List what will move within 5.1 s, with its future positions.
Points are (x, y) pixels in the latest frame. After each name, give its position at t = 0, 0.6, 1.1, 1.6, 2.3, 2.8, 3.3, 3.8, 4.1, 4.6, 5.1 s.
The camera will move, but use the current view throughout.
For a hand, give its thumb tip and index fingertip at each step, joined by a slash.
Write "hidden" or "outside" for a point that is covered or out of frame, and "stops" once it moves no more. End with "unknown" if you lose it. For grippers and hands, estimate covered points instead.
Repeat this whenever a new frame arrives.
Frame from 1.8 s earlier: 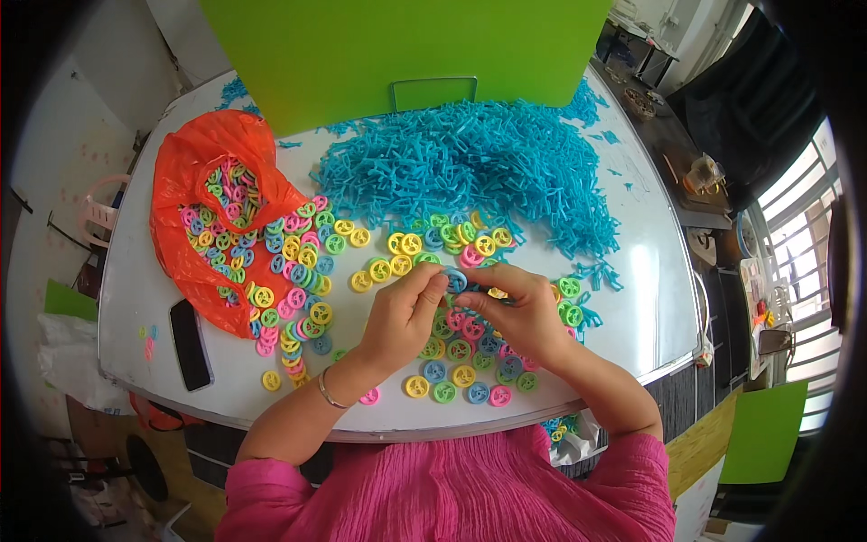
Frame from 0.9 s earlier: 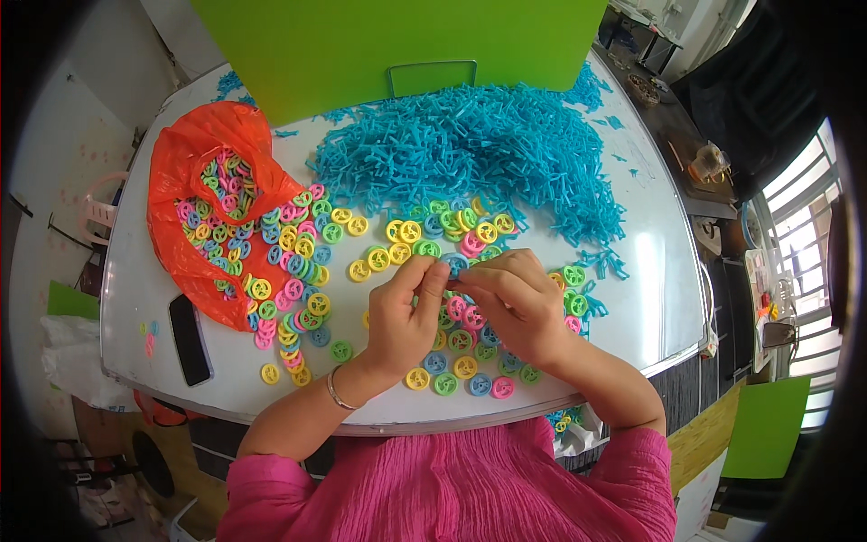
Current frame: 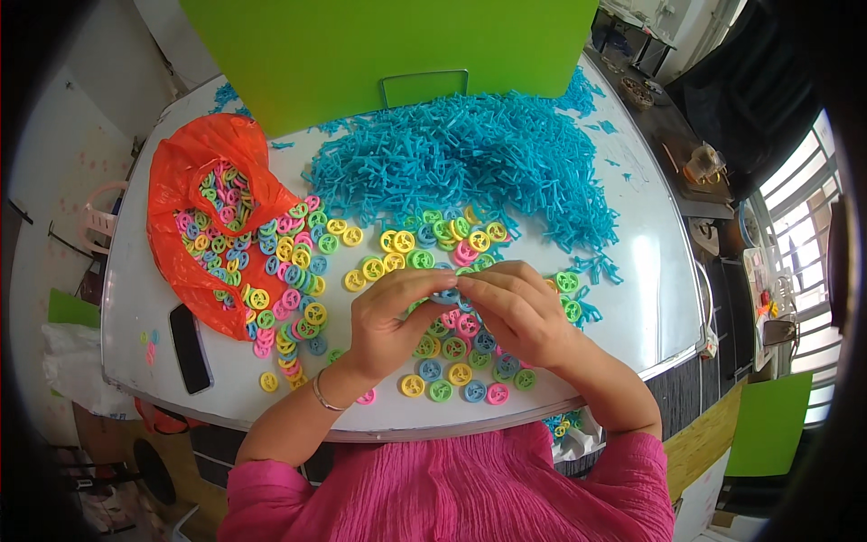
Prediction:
blue toy wheel: (446, 293) (427, 271) (440, 277) (512, 283) (489, 321) (473, 326) (476, 329) (480, 332) (482, 334) (573, 408) hidden
teal toy bicycle frame: (458, 291) (463, 279) (454, 284) (518, 261) (485, 293) (472, 303) (459, 305) (466, 313) (476, 309) (578, 400) hidden
left hand: (437, 297)/(441, 267) (430, 273)/(433, 266) (425, 267)/(437, 274) (455, 298)/(460, 275) (445, 286)/(462, 294) (442, 285)/(451, 305) (437, 291)/(445, 307) (439, 293)/(444, 312) (425, 276)/(429, 313) (451, 305)/(444, 291) (453, 294)/(457, 269)
right hand: (480, 299)/(469, 280) (499, 258)/(492, 244) (497, 288)/(480, 261) (529, 247)/(510, 239) (482, 296)/(472, 286) (475, 303)/(470, 292) (464, 308)/(466, 299) (464, 298)/(466, 299) (471, 289)/(470, 296) (592, 404)/(576, 390) (518, 296)/(524, 267)

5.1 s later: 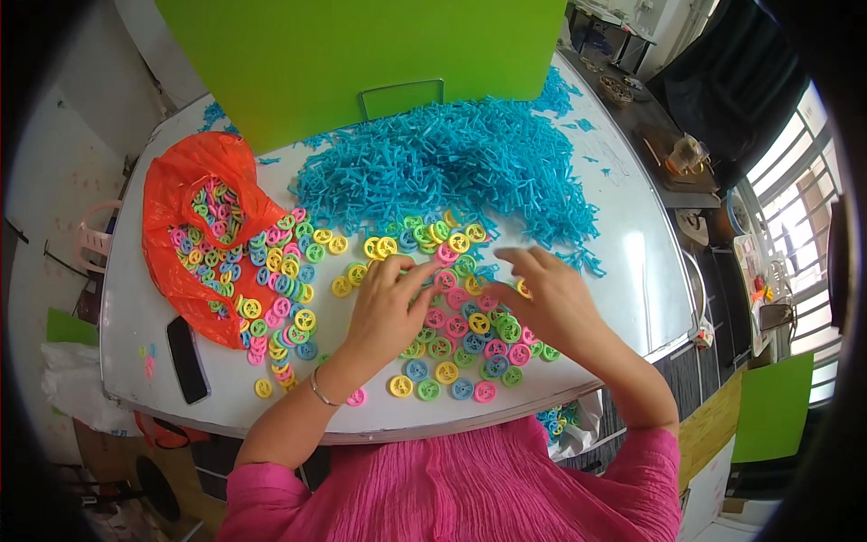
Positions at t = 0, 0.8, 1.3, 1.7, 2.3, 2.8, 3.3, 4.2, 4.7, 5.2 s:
blue toy wheel: hidden (441, 288) (443, 309) (446, 307) (478, 313) (425, 288) (466, 291) (444, 337) (443, 341) hidden
teal toy bicycle frame: hidden (484, 276) (449, 305) (456, 301) (461, 290) (443, 289) (490, 269) (452, 309) (458, 316) (458, 316)
blue toy wheel: (380, 303) (380, 303) (380, 303) (380, 303) hidden hidden (383, 307) (432, 296) (442, 308) (446, 311)
left hand: (437, 296)/(440, 272) (432, 284)/(435, 286) (432, 297)/(434, 305) (433, 299)/(434, 309) (421, 285)/(417, 273) (422, 289)/(432, 288) (384, 315)/(385, 291) (423, 294)/(420, 308) (439, 307)/(426, 315) (440, 310)/(435, 309)
right hand: (500, 294)/(505, 265) (478, 283)/(465, 276) (457, 305)/(446, 295) (461, 297)/(452, 292) (471, 274)/(455, 265) (464, 318)/(447, 276) (488, 281)/(481, 261) (457, 307)/(443, 296) (450, 327)/(442, 305) (458, 330)/(450, 296)

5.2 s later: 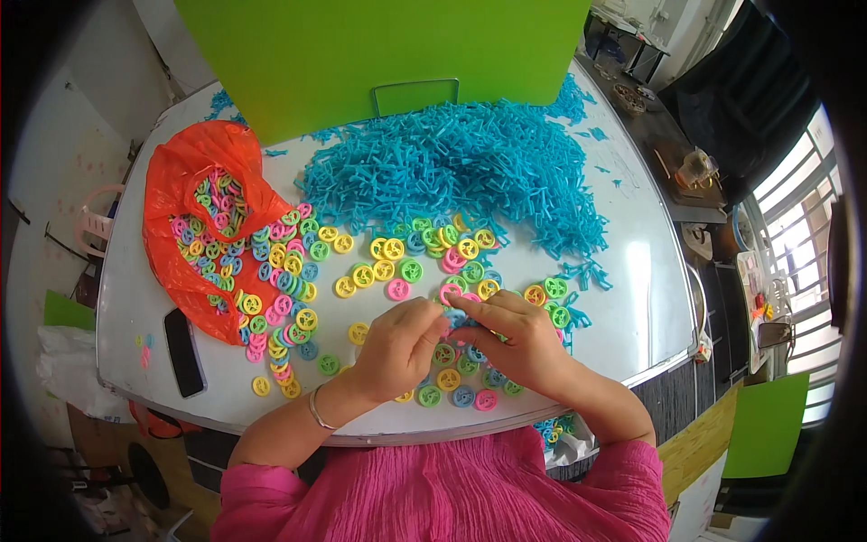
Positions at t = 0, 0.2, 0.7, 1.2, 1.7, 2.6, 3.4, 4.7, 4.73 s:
yellow toy wheel: (363, 275) (363, 275) (364, 272) (402, 276) (438, 297) (438, 301) (435, 300) (442, 301) (444, 301)
teal toy bicycle frame: hidden hidden hidden hidden (505, 248) (463, 305) (450, 308) (468, 316) (468, 317)
left hand: (446, 317)/(441, 316) (445, 320)/(445, 311) (370, 276)/(358, 257) (399, 284)/(388, 275) (433, 298)/(430, 295) (425, 292)/(443, 309) (429, 303)/(421, 321) (438, 291)/(438, 286) (437, 295)/(439, 288)
right hand: (463, 338)/(456, 303) (462, 336)/(454, 297) (565, 437)/(547, 419) (553, 275)/(545, 254) (525, 230)/(514, 232) (464, 311)/(456, 295) (451, 314)/(455, 306) (467, 292)/(458, 290) (466, 295)/(456, 291)

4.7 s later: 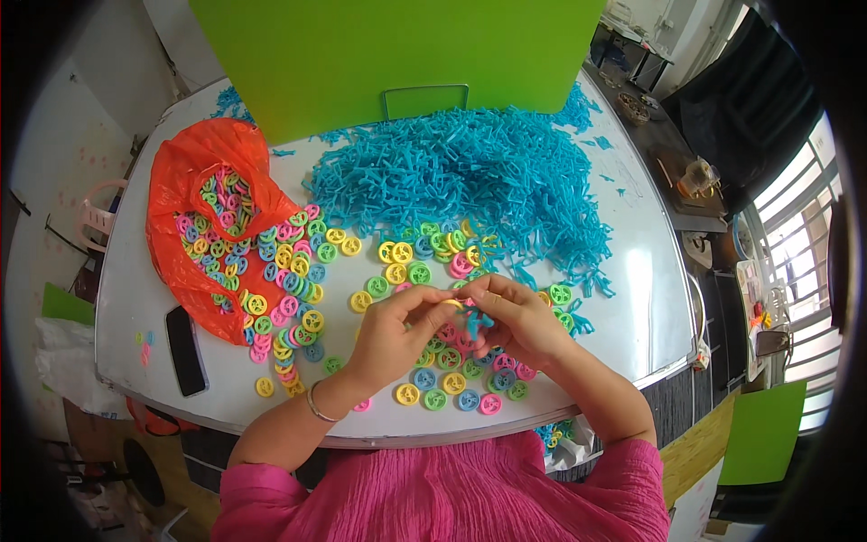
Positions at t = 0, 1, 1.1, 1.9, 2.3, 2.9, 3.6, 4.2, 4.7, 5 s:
yellow toy wheel: (452, 305) hidden hidden hidden (459, 330) hidden hidden hidden hidden hidden
teal toy bicycle frame: (475, 321) (500, 286) (500, 286) (490, 285) (474, 301) (470, 307) hidden hidden hidden hidden
yellow toy wheel: (396, 274) (404, 268) (404, 270) (427, 279) (449, 300) (453, 303) hidden hidden hidden hidden
yellow toy wheel: (387, 252) (387, 252) (387, 252) (387, 252) (387, 252) (387, 252) (384, 268) (411, 279) (422, 285) (427, 288)
left hand: (446, 299)/(447, 292) (400, 278)/(404, 259) (400, 277)/(403, 259) (426, 288)/(424, 274) (437, 305)/(443, 293) (438, 307)/(444, 295) (383, 272)/(369, 256) (416, 286)/(415, 270) (425, 291)/(428, 282) (429, 291)/(432, 283)
right hand: (474, 300)/(464, 295) (487, 294)/(478, 281) (486, 294)/(478, 281) (479, 293)/(473, 287) (468, 312)/(463, 301) (469, 320)/(467, 293) (588, 450)/(565, 432) (482, 252)/(487, 224) (498, 259)/(488, 236) (513, 250)/(498, 236)

